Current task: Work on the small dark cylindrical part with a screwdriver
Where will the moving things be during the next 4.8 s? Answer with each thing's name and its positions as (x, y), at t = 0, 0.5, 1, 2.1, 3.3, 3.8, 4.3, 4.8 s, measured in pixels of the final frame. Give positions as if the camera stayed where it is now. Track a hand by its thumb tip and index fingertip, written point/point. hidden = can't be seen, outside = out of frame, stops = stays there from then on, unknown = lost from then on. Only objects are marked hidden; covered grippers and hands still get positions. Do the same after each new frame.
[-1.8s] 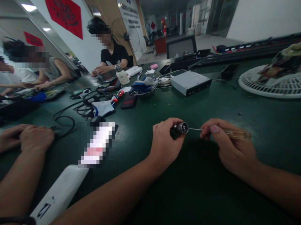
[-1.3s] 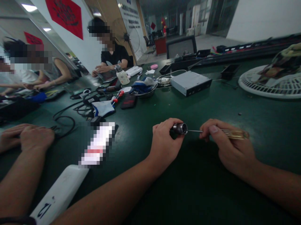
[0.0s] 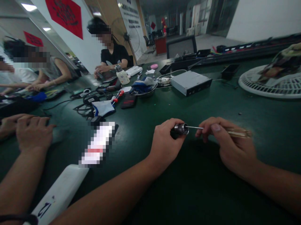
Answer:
screwdriver with clear amber handle: (222, 131) (225, 135) (225, 135) (220, 133) (222, 133) (220, 131) (217, 133) (221, 121)
left hand: (185, 133)/(186, 126) (186, 134)/(187, 128) (186, 136)/(189, 129) (183, 134)/(187, 128) (182, 135)/(188, 129) (180, 134)/(188, 126) (176, 133)/(186, 123) (179, 134)/(184, 121)
right hand: (211, 122)/(202, 134) (211, 128)/(205, 140) (213, 126)/(207, 142) (206, 129)/(200, 138) (207, 128)/(200, 139) (206, 126)/(198, 135) (204, 126)/(201, 139) (208, 115)/(204, 121)

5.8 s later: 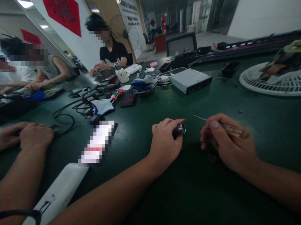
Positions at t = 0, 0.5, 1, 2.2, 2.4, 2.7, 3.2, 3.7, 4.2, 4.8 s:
small dark cylinder with metal rim: (180, 129) (180, 130) (174, 125) (169, 122) (169, 122) (169, 122) (171, 123) stops
screwdriver with clear amber handle: (222, 126) (211, 143) (226, 153) (212, 140) (205, 142) (200, 132) (208, 129) (201, 134) (203, 136) (204, 132)
small round dark insert disc: (213, 158) hidden hidden (200, 155) hidden hidden hidden hidden (191, 142) (187, 138)
left hand: (179, 132)/(185, 120) (179, 131)/(185, 121) (176, 126)/(178, 116) (172, 123)/(173, 112) (172, 123)/(173, 112) (172, 123)/(173, 112) (174, 125)/(176, 114) (174, 125)/(176, 114) stops
right hand: (205, 123)/(202, 133) (196, 144)/(200, 152) (225, 168)/(215, 165) (199, 143)/(197, 147) (191, 148)/(193, 150) (191, 143)/(193, 139) (193, 135)/(202, 135) (189, 147)/(197, 142) (194, 145)/(200, 143) (192, 140)/(199, 138)

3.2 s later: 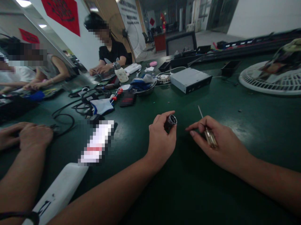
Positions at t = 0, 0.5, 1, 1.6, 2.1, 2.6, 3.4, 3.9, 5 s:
small dark cylinder with metal rim: (170, 122) (171, 123) (171, 123) (172, 124) (172, 124) (172, 124) (174, 126) (176, 127) (181, 128)
screwdriver with clear amber handle: (207, 128) (200, 133) (202, 135) (202, 131) (215, 130) (213, 123) (202, 126) (210, 121) (216, 117)
small round dark insert disc: hidden hidden (190, 141) (186, 137) (187, 137) (187, 137) (188, 138) (189, 133) (187, 128)
left hand: (173, 124)/(175, 113) (173, 124)/(175, 113) (173, 125)/(176, 114) (174, 126)/(177, 115) (175, 126)/(177, 115) (174, 125)/(177, 115) (177, 128)/(179, 120) (179, 130)/(179, 123) (184, 131)/(184, 124)
right hand: (192, 134)/(201, 134) (188, 146)/(196, 141) (193, 144)/(199, 142) (191, 139)/(198, 137) (204, 122)/(193, 121) (195, 123)/(196, 128) (190, 140)/(197, 136) (191, 133)/(204, 131) (200, 120)/(201, 119)

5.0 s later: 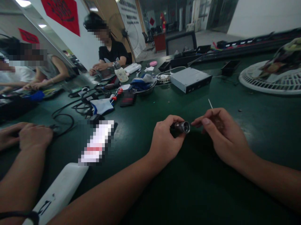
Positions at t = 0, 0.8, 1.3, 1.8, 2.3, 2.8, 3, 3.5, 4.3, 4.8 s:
screwdriver with clear amber handle: (216, 117) (217, 128) (215, 127) (214, 127) (214, 126) (214, 128) (215, 129) (215, 127) (215, 129) (216, 129)
small round dark insert disc: (187, 128) (181, 125) (182, 126) (182, 127) (183, 126) (184, 126) (183, 126) (185, 127) (183, 124) (184, 124)
right hand: (201, 120)/(201, 119) (223, 118)/(204, 132) (220, 117)/(203, 131) (216, 116)/(202, 130) (215, 115)/(202, 129) (214, 115)/(201, 129) (217, 115)/(204, 132) (213, 114)/(201, 128) (217, 116)/(204, 134) (216, 114)/(204, 132)

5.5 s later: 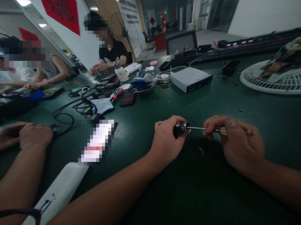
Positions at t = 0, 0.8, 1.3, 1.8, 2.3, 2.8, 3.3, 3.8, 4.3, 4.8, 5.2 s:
small dark cylinder with metal rim: (182, 128) (173, 119) (163, 115) (162, 115) (164, 115) (171, 121) (180, 127) (182, 133) (193, 137) (190, 143) (177, 127)
screwdriver with clear amber handle: (221, 131) (219, 126) (200, 188) (206, 121) (192, 139) (198, 128) (205, 123) (236, 122) (247, 116) (234, 118) (254, 126)
small round dark insert disc: (201, 151) (201, 151) hidden hidden hidden (188, 144) (191, 130) hidden hidden hidden hidden
left hand: (185, 132)/(186, 124) (178, 123)/(176, 116) (169, 116)/(164, 112) (168, 116)/(163, 111) (170, 117)/(165, 112) (176, 123)/(173, 116) (180, 133)/(183, 125) (184, 141)/(184, 130) (199, 146)/(198, 136) (199, 148)/(204, 139) (185, 131)/(182, 120)
right hand: (221, 116)/(208, 134) (214, 119)/(205, 126) (196, 193)/(206, 201) (194, 136)/(198, 137) (192, 155)/(191, 157) (192, 147)/(191, 142) (198, 136)/(196, 134) (209, 141)/(223, 131) (213, 146)/(239, 134) (199, 143)/(216, 130) (281, 107)/(233, 115)

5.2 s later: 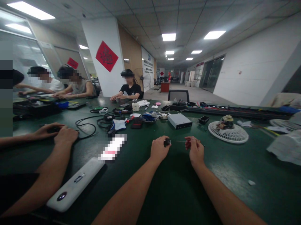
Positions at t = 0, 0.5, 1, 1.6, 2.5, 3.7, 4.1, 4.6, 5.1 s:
right hand: (191, 136)/(185, 139) (185, 137)/(185, 140) (187, 136)/(186, 139) (187, 136)/(186, 140) (187, 137)/(186, 140) (189, 136)/(189, 140) (186, 137)/(186, 138) (183, 137)/(186, 140) (180, 148)/(182, 145)

